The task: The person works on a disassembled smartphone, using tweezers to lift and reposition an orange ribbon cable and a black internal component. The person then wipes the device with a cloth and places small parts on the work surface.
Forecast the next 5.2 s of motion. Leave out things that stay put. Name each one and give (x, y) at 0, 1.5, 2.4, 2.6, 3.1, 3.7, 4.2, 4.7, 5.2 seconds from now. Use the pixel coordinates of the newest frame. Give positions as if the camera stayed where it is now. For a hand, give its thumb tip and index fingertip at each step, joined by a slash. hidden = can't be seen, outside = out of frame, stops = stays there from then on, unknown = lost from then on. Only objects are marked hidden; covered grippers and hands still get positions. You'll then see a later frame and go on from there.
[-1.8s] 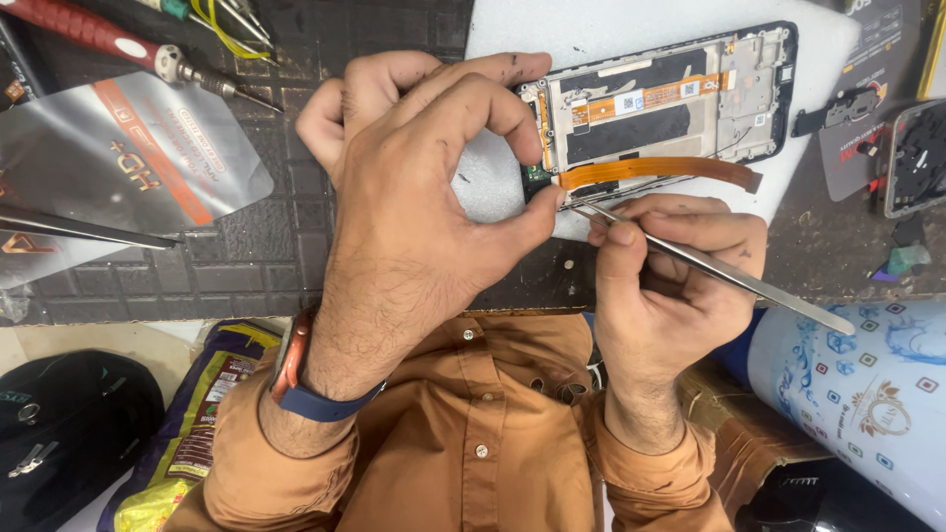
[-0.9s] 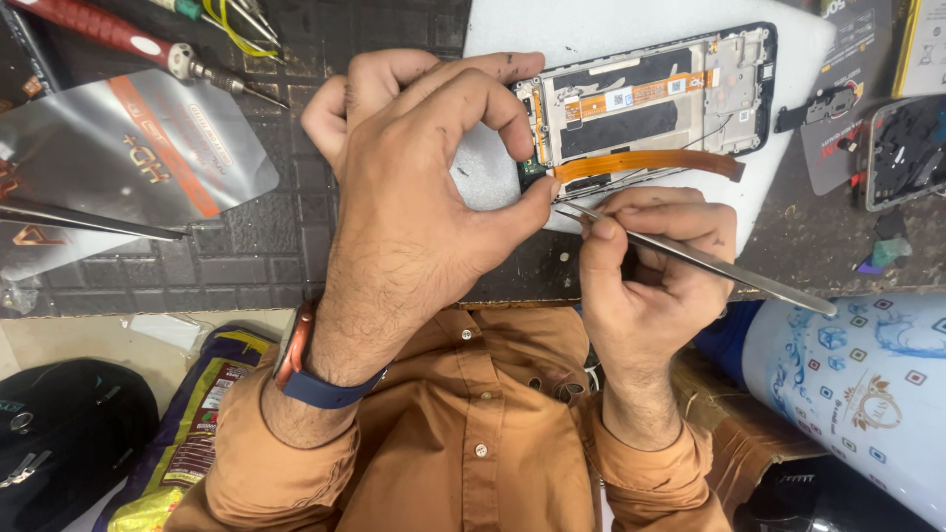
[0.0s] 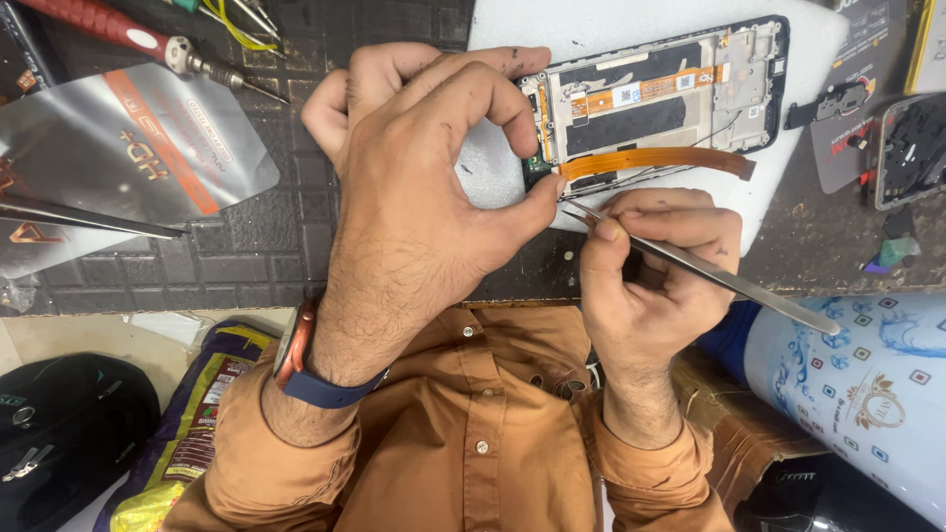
metal tweezers: (701, 266) (701, 262) (708, 261) (711, 250) (716, 233) (726, 239) (678, 221) (681, 232) (683, 235)
opened smartphone frame with orange ribbon cable: (653, 106) (644, 105) (647, 105) (646, 104) (630, 102) (608, 110) (566, 156) (573, 165) (575, 162)
left hand: (548, 184)/(517, 143) (557, 188)/(504, 161) (559, 189)/(503, 163) (551, 193)/(499, 170) (536, 212)/(525, 56) (498, 211)/(531, 47) (496, 245)/(497, 116) stops
right hand: (603, 213)/(636, 226) (607, 208)/(638, 219) (610, 205)/(644, 218) (613, 204)/(640, 211) (624, 186)/(653, 197) (650, 190)/(673, 204) (624, 185)/(636, 193) (620, 198)/(635, 199) (618, 200)/(640, 199)

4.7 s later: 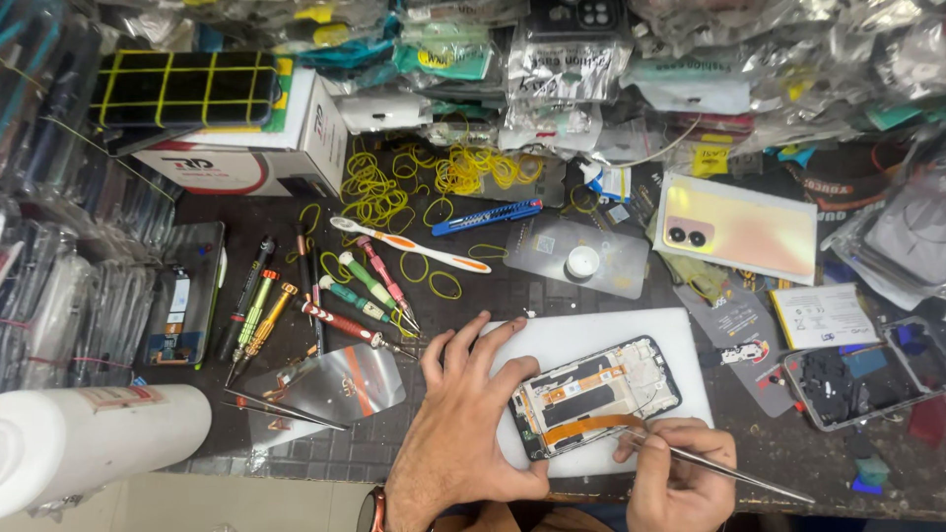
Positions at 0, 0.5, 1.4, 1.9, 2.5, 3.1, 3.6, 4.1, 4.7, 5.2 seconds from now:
metal tweezers: (721, 468) (719, 469) (714, 463) (736, 456) (713, 482) (706, 482) (702, 486) (696, 482) (709, 480) (710, 476)
left hand: (537, 469)/(530, 369) (536, 467)/(531, 366) (534, 462)/(527, 362) (538, 459)/(527, 356) (555, 445)/(531, 357) (557, 444)/(533, 356) (558, 443)/(532, 357) (554, 442)/(531, 354) stops
right hand: (655, 434)/(668, 435) (650, 434)/(669, 433) (646, 429)/(663, 428) (669, 445)/(666, 430) (627, 452)/(639, 443) (623, 448)/(633, 440) (618, 449)/(632, 443) (612, 443)/(621, 441) (625, 440)/(632, 434) (626, 435)/(633, 433)

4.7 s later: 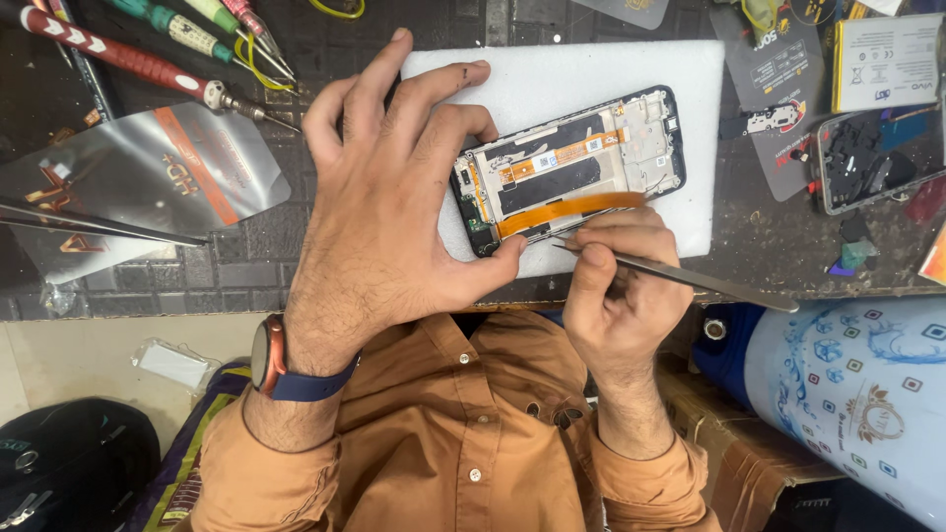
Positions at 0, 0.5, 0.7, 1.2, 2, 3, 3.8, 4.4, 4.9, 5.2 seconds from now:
metal tweezers: (676, 273) (677, 269) (676, 271) (701, 267) (686, 256) (683, 264) (680, 251) (681, 247) (678, 255) (688, 252)
left hand: (507, 242)/(482, 135) (503, 242)/(477, 136) (504, 242)/(479, 135) (512, 241)/(482, 131) (508, 245)/(476, 129) (517, 236)/(477, 126) (525, 213)/(469, 125) stops
right hand: (590, 238)/(596, 230) (592, 232)/(597, 229) (588, 234)/(596, 229) (614, 235)/(610, 232) (588, 242)/(601, 227) (584, 229)/(597, 226) (590, 217)/(597, 220) (589, 214)/(598, 218) (587, 220)/(593, 224) (599, 216)/(602, 218)

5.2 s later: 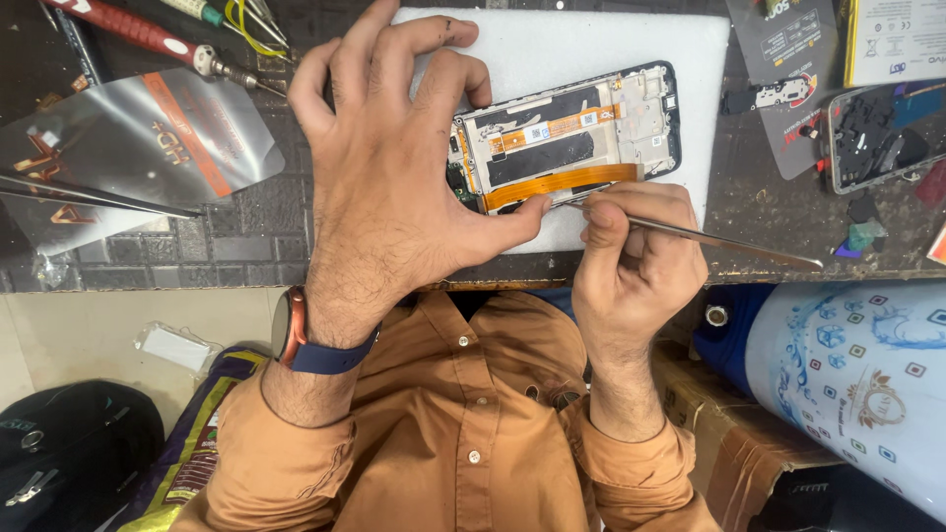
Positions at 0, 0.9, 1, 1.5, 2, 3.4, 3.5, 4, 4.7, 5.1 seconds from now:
metal tweezers: (692, 233) (702, 239) (705, 237) (717, 233) (720, 229) (732, 230) (731, 232) (735, 230) (741, 232) (742, 234)
right hand: (601, 196)/(604, 198) (611, 196)/(612, 203) (614, 197)/(616, 203) (618, 194)/(618, 202) (618, 195)/(619, 204) (629, 190)/(633, 203) (625, 195)/(631, 205) (630, 196)/(635, 207) stops

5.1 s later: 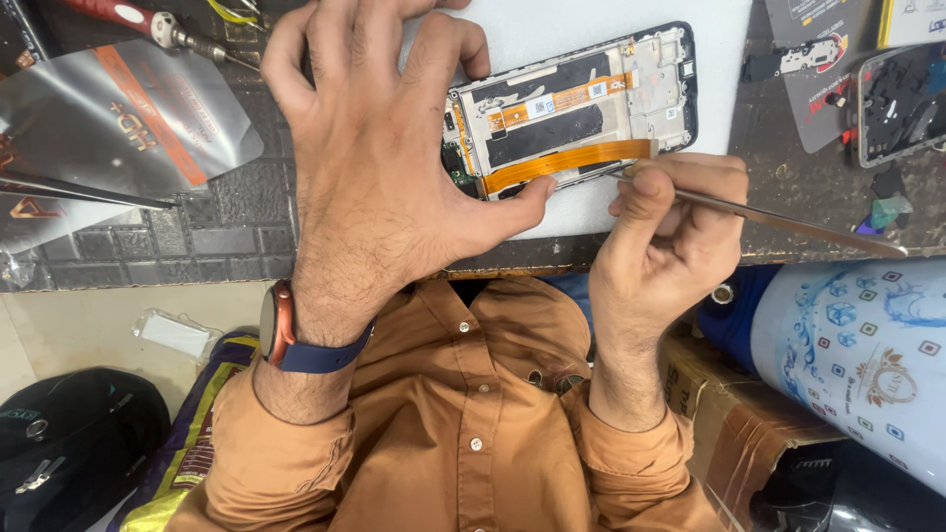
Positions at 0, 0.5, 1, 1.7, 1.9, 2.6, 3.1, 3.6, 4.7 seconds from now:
metal tweezers: (757, 213) (789, 212) (781, 194) (784, 195) (781, 195) (784, 196) (784, 196) (801, 192) (678, 124)
right hand: (646, 171)/(650, 183) (686, 172)/(682, 181) (673, 163)/(671, 171) (668, 165)/(668, 174) (669, 165)/(667, 174) (670, 159)/(670, 173) (673, 161)/(674, 174) (768, 180)/(760, 165) (649, 159)/(670, 159)

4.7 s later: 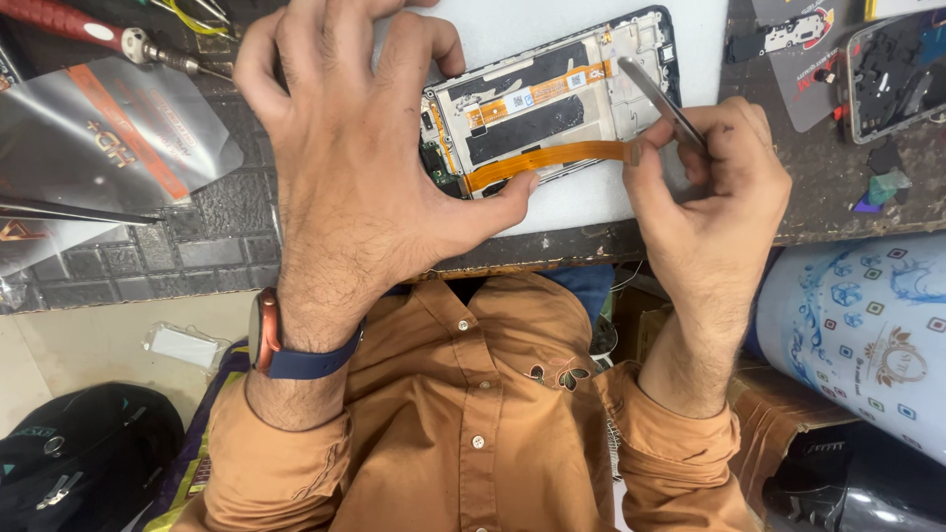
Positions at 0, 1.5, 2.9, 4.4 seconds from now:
metal tweezers: (668, 109) (776, 179) stops
opened smartphone frame with orange ribbon cable: (550, 103) (530, 98) stops
left hand: (512, 182)/(437, 84) (552, 208)/(573, 163) (539, 210)/(571, 167) (545, 211)/(559, 159)

